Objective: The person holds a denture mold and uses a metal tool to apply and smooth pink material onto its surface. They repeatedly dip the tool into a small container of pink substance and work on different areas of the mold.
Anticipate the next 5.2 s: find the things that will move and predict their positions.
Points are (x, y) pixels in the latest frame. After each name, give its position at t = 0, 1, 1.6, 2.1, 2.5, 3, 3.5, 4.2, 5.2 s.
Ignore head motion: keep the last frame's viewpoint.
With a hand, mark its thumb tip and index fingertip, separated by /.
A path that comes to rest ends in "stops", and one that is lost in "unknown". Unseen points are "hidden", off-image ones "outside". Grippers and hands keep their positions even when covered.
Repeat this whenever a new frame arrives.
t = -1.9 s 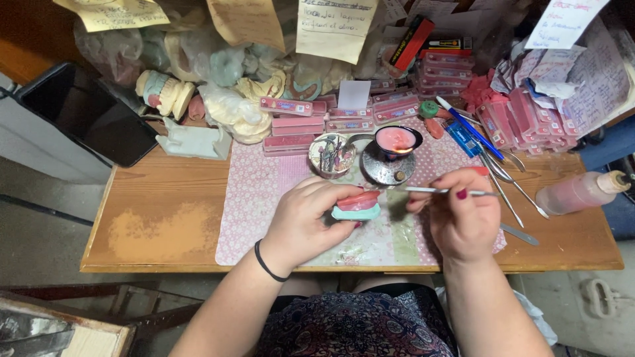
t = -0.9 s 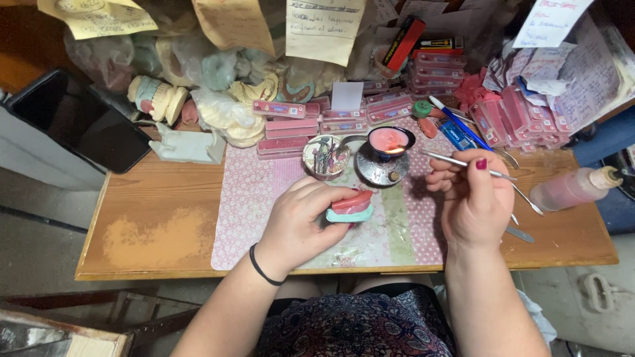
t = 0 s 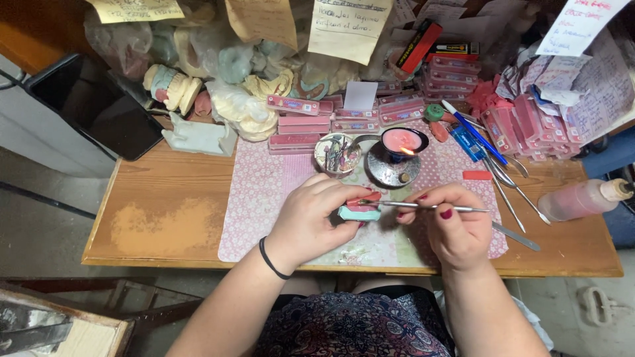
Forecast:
metal wax spatula: (427, 206) (415, 216) (412, 216) (410, 217) (411, 216) (436, 202) (445, 199) (491, 174) (484, 217)
left hand: (359, 219)/(371, 192) (354, 221)/(369, 195) (354, 221)/(369, 195) (354, 219)/(368, 193) (357, 219)/(371, 194) (360, 217)/(369, 192) (365, 217)/(369, 193) (358, 215)/(359, 190) (351, 210)/(348, 184)
right hand: (440, 207)/(420, 203) (425, 220)/(409, 215) (422, 221)/(407, 216) (422, 223)/(406, 217) (420, 221)/(404, 216) (455, 199)/(437, 199) (465, 195)/(448, 194) (511, 172)/(496, 171) (503, 185)/(487, 207)

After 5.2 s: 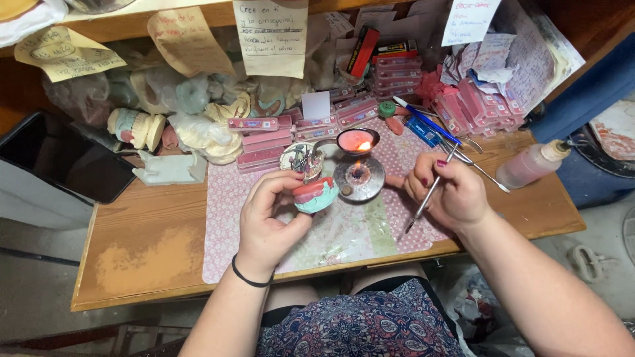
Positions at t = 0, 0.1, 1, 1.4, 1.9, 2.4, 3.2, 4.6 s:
teal denture mold with red wax: (316, 195) (316, 195) (332, 223) (333, 222) (316, 230) (292, 202) (295, 171) (296, 169)
metal wax spatula: (430, 193) (428, 198) (378, 212) (378, 215) (359, 219) (418, 176) (416, 185) (435, 168)
left hand: (308, 209)/(299, 186) (308, 209)/(299, 186) (313, 227)/(323, 226) (317, 246)/(321, 173) (317, 252)/(329, 180) (302, 226)/(292, 172) (300, 193)/(299, 143) (301, 187)/(298, 141)
right hand: (439, 161)/(431, 184) (438, 170)/(429, 190) (341, 254)/(370, 228) (342, 244)/(367, 233) (332, 247)/(348, 233) (422, 171)/(411, 168) (430, 154)/(421, 170) (445, 160)/(431, 164)

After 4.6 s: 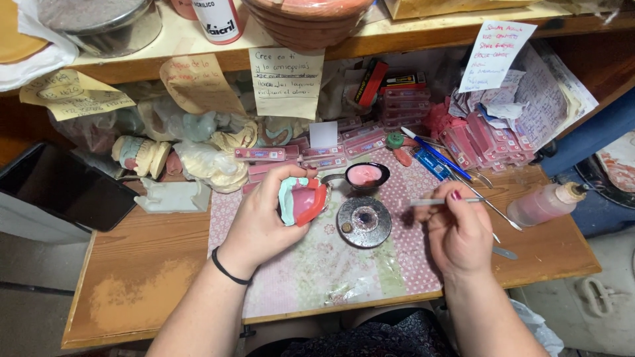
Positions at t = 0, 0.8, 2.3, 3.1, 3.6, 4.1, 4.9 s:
teal denture mold with red wax: (301, 200) (321, 217) (325, 219) (324, 220) (326, 221) (326, 221) (323, 213)
metal wax spatula: (443, 201) (434, 188) (431, 181) (391, 230) (392, 235) (392, 240) (432, 182)
left hand: (306, 219)/(303, 172) (322, 232)/(324, 189) (320, 245)/(331, 185) (317, 247)/(333, 186) (316, 247)/(332, 187) (319, 246)/(334, 194) (317, 240)/(326, 185)
right hand: (454, 194)/(439, 197) (442, 184)/(429, 181) (437, 175)/(426, 175) (391, 232)/(383, 229) (388, 238)/(382, 235) (391, 242)/(383, 237) (443, 182)/(431, 179)

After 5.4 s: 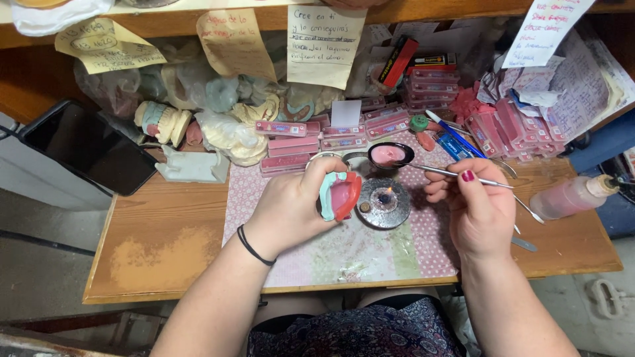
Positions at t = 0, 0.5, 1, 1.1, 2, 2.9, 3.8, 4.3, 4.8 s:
metal wax spatula: (456, 176) (411, 216) (464, 198) (460, 171) (438, 189) (460, 169) (419, 205) (410, 216) (449, 172)
right hand: (466, 171)/(455, 169) (408, 221)/(403, 215) (457, 193)/(448, 189) (468, 170)/(462, 164) (448, 185)/(435, 182) (466, 165)/(456, 162) (417, 208)/(408, 202) (411, 220)/(402, 215) (456, 166)/(445, 165)

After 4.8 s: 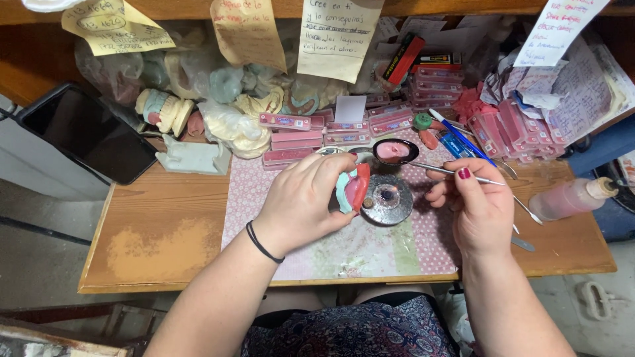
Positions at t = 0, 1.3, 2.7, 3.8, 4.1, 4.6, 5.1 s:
teal denture mold with red wax: (352, 188) (353, 190) (349, 185) (328, 186) (325, 192) (331, 199) (336, 207)
metal wax spatula: (456, 174) (415, 215) (485, 184) (475, 209) stops
flat steel scalpel: (522, 244) (522, 244) (522, 244) (522, 244) (500, 239) (480, 235) (400, 231)
left hand: (344, 214)/(351, 166) (341, 209)/(356, 165) (351, 208)/(349, 158) (345, 218)/(319, 160) (343, 223)/(316, 164) (348, 231)/(326, 169) (352, 234)/(332, 181)
right hand: (462, 168)/(451, 166) (413, 218)/(405, 214) (493, 196)/(479, 183) (420, 271)/(422, 276) (475, 219)/(471, 198) (504, 249)/(489, 235) (421, 243)/(395, 231)

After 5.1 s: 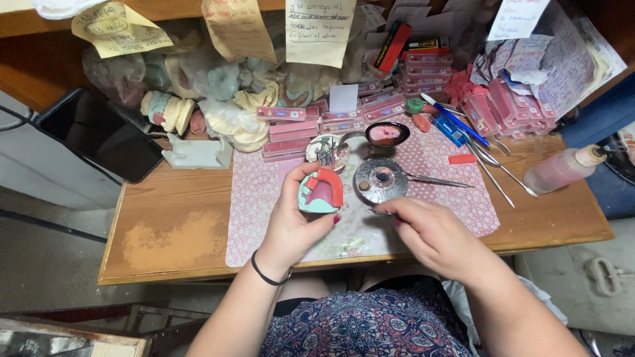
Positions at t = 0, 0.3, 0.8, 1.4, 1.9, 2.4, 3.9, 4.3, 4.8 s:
teal denture mold with red wax: (320, 192) (326, 190) (339, 203) (339, 205) (339, 207) (338, 207) (330, 196) stops
flat steel scalpel: (377, 209) (371, 198) (366, 208) (364, 210) (363, 213) (362, 220) (417, 130) (408, 133) (452, 148)
left hand: (337, 217)/(315, 168) (337, 218)/(322, 166) (352, 237)/(340, 176) (352, 240)/(340, 183) (354, 243)/(341, 187) (350, 243)/(338, 187) (344, 229)/(324, 176) (345, 230)/(323, 176) (341, 221)/(326, 170)
right hand: (402, 222)/(377, 212) (386, 208)/(372, 202) (363, 222)/(373, 212) (360, 227)/(384, 224) (358, 224)/(383, 229) (355, 224)/(374, 236) (422, 127)/(446, 137) (412, 127)/(444, 140) (468, 164)/(465, 154)

